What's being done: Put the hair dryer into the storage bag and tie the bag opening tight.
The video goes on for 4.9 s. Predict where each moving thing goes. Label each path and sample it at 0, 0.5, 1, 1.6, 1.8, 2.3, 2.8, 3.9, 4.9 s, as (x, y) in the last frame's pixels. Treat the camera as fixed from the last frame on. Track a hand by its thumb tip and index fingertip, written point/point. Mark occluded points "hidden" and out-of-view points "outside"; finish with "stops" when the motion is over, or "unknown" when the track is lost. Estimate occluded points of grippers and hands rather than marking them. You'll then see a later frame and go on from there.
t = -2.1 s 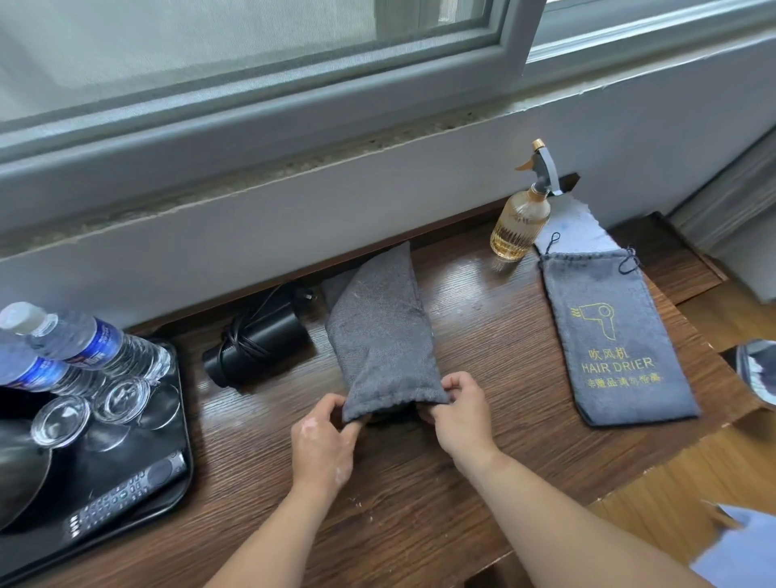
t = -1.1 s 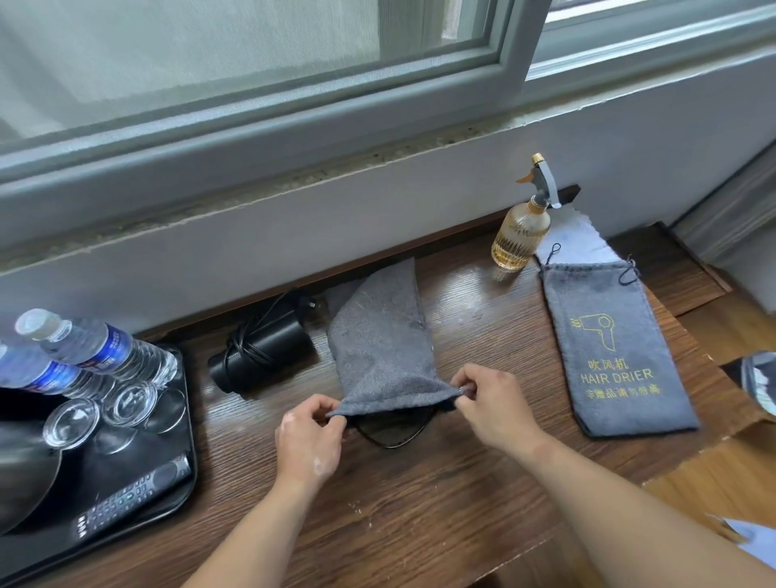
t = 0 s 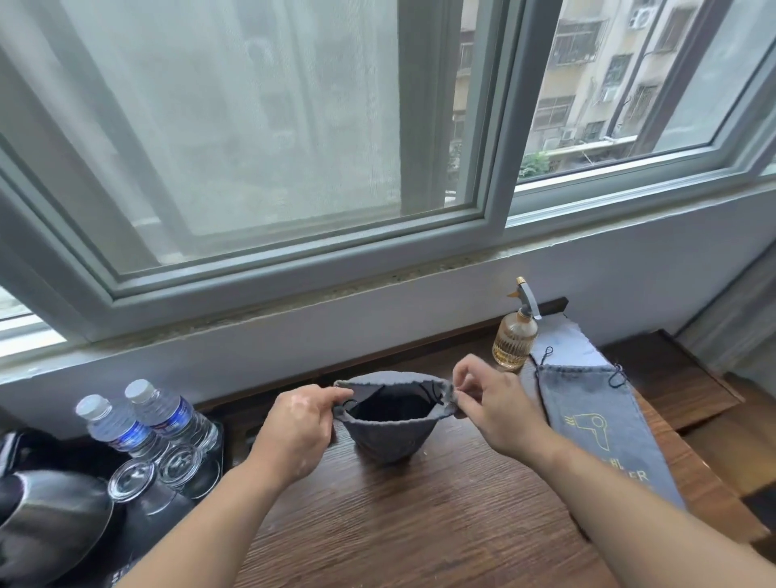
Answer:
gray drawstring hair dryer bag: (392, 416) (394, 419) (400, 419) (404, 420) (408, 423) (416, 424) (434, 431) (437, 423) (426, 417)
left hand: (324, 400)/(351, 389) (351, 409)/(348, 411) (340, 387)/(343, 392) (343, 379)/(340, 386) (361, 401)/(356, 401) (312, 383)/(313, 381) (332, 383)/(337, 388) (286, 362)/(289, 368) (341, 381)/(343, 388)
right hand: (458, 393)/(455, 391) (433, 406)/(444, 392) (460, 399)/(454, 401) (452, 401)/(470, 403) (476, 403)/(488, 405) (475, 404)/(483, 412) (493, 384)/(498, 383) (574, 351)/(570, 355) (439, 387)/(422, 336)

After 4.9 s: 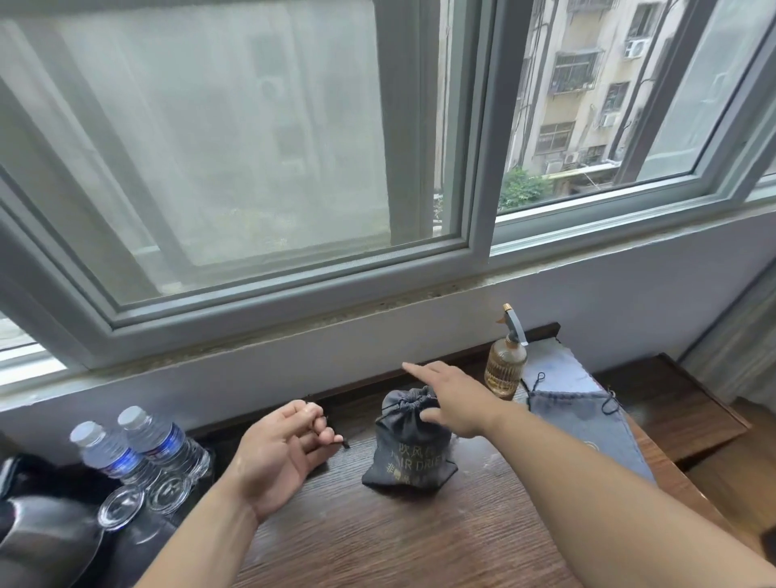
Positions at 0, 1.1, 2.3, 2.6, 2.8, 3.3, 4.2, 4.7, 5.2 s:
gray drawstring hair dryer bag: (410, 445) (392, 496) (398, 525) (398, 522) (394, 523) (385, 532) (399, 533) (409, 543) (406, 534)
left hand: (319, 409)/(321, 416) (393, 455)/(381, 434) (404, 493)/(409, 472) (404, 496)/(398, 482) (399, 500)/(394, 484) (388, 461)/(381, 472) (408, 482)/(415, 490) (412, 484)/(416, 482) (407, 487)/(410, 480)
right hand: (422, 414)/(407, 364) (399, 449)/(387, 437) (376, 464)/(373, 469) (385, 454)/(388, 450) (399, 457)/(403, 458) (390, 469)/(424, 489) (416, 480)/(421, 492) (413, 488)/(406, 486) (417, 500)/(396, 490)

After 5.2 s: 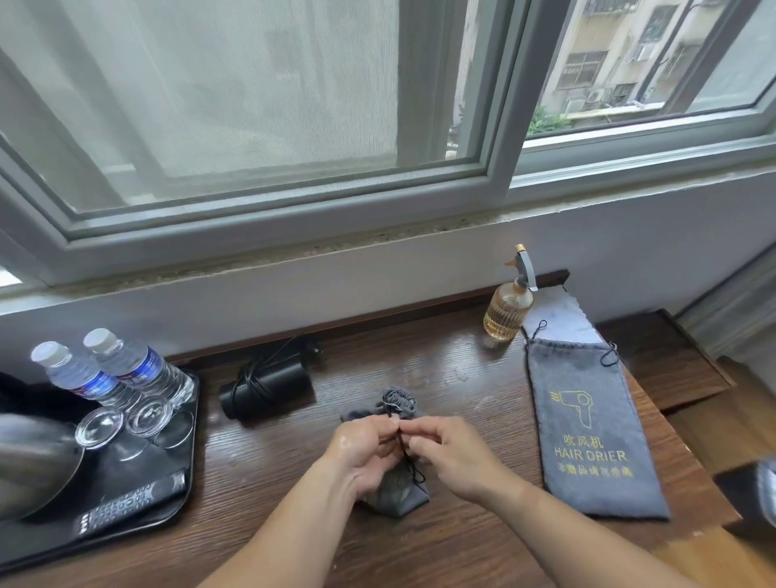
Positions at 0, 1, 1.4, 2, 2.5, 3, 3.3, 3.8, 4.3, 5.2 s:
gray drawstring hair dryer bag: (394, 473) (387, 447) (393, 446) (387, 454) (388, 457) (395, 454) (392, 454) stops
left hand: (398, 427)/(401, 421) (398, 388)/(402, 389) (402, 390)/(408, 393) (392, 402)/(396, 404) (394, 414)/(392, 408) (394, 405)/(402, 416) (392, 412)/(400, 416) (396, 420)/(395, 432) (385, 413)/(384, 421) (390, 403)/(384, 422)
right hand: (408, 442)/(386, 430) (402, 401)/(401, 395) (403, 379)/(400, 380) (400, 411)/(394, 397) (394, 403)/(391, 404) (406, 400)/(401, 395) (402, 425)/(403, 409) (398, 427)/(402, 418) (424, 426)/(432, 427) (434, 416)/(423, 423)

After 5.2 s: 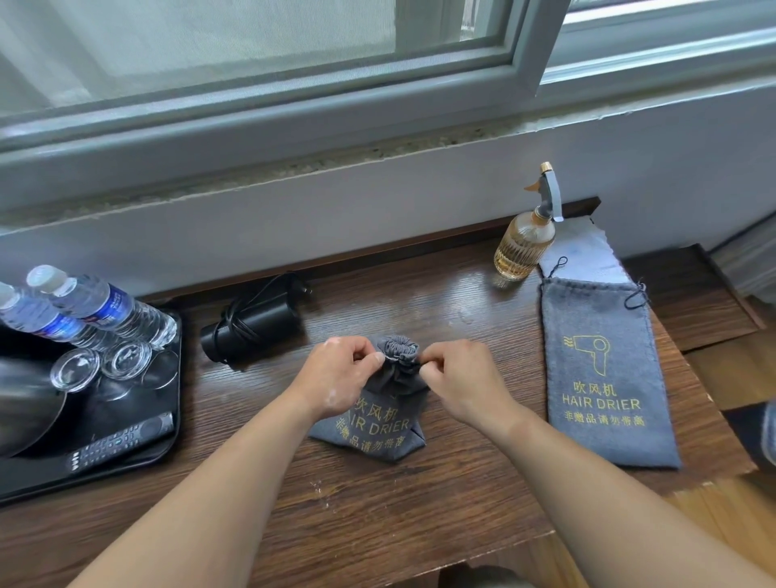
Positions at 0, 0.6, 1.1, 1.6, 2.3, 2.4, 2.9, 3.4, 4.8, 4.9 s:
gray drawstring hair dryer bag: (378, 406) (378, 406) (377, 405) (374, 406) (375, 406) (376, 405) (376, 402) (352, 401) (253, 378) (252, 378)
black hair dryer with wrapped cord: (253, 324) (253, 324) (253, 324) (253, 324) (253, 324) (253, 324) (253, 324) (253, 324) (366, 339) (357, 339)
left hand: (382, 351)/(374, 371) (372, 352)/(367, 375) (379, 349)/(371, 372) (376, 348)/(368, 370) (374, 353)/(363, 369) (368, 349)/(356, 368) (347, 350)/(347, 362) (342, 457)/(315, 404) (251, 437)/(203, 382) (240, 432)/(199, 383)
right hand: (432, 365)/(419, 371) (428, 372)/(431, 360) (407, 357)/(420, 388) (410, 360)/(401, 378) (417, 355)/(432, 371) (424, 353)/(440, 366) (401, 356)/(423, 334) (349, 339)/(358, 352) (371, 388)/(387, 343) (349, 398)/(354, 363)

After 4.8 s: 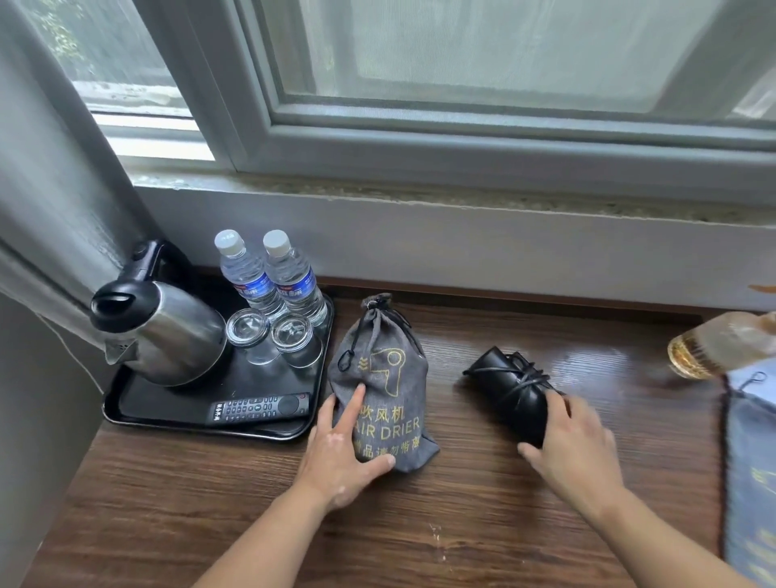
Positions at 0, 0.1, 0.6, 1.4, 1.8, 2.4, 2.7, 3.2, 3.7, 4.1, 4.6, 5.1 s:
gray drawstring hair dryer bag: (383, 388) (383, 388) (377, 370) (378, 375) (374, 367) (374, 371) (374, 373) (354, 364) stops
gray drawstring hair dryer bag: (752, 485) (752, 485) (752, 485) (752, 485) (752, 485) (752, 485) (752, 485) (752, 485) (729, 510) (724, 541) outside (774, 519)
black hair dryer with wrapped cord: (515, 390) (517, 389) (518, 396) (518, 396) (518, 396) (518, 396) (518, 396) (518, 396) (518, 396) (518, 396) (518, 396) (532, 400)
left hand: (397, 457)/(360, 381) (388, 447)/(357, 382) (387, 405)/(384, 361) (336, 466)/(352, 388) (324, 453)/(342, 389) (309, 442)/(315, 426) (306, 461)/(308, 437) (461, 459)/(459, 426) (714, 480)/(710, 456) (709, 458)/(704, 431) (683, 477)/(691, 462) (544, 439)/(543, 350)
right hand: (522, 448)/(549, 405) (507, 453)/(520, 417) (396, 393)/(416, 349) (385, 449)/(391, 375) (381, 432)/(387, 357) (426, 442)/(431, 445) (430, 445)/(434, 445) (632, 546)/(637, 540) (757, 547)/outside outside (696, 486)/(720, 489) (687, 493)/(706, 493)

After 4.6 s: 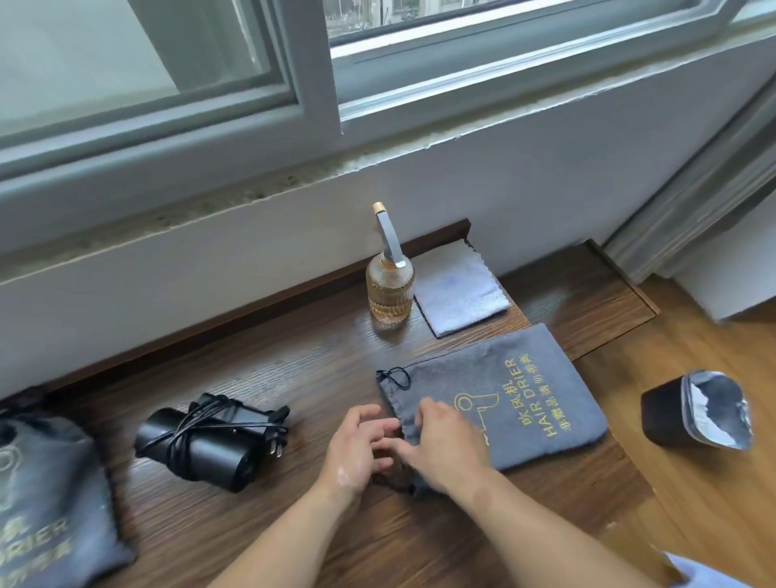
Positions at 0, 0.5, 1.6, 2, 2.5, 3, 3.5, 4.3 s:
gray drawstring hair dryer bag: (503, 402) (420, 455) outside outside (313, 562) (279, 510) (342, 476) (274, 466)
black hair dryer with wrapped cord: (209, 444) (225, 440) (338, 486) (348, 454) (348, 467) (330, 492) (317, 510) hidden
left hand: (377, 434)/(384, 415) (210, 494)/(215, 383) (298, 540)/(321, 433) (321, 506)/(330, 402) (370, 510)/(336, 414) (354, 506)/(308, 420) (298, 459)/(317, 418) (261, 489)/(272, 486)
right hand: (388, 437)/(416, 424) (390, 445)/(412, 431) (412, 447)/(420, 461) (399, 470)/(411, 476) (359, 477)/(371, 472) (334, 508)/(346, 502) (313, 562)/(421, 490) (381, 484)/(393, 433)

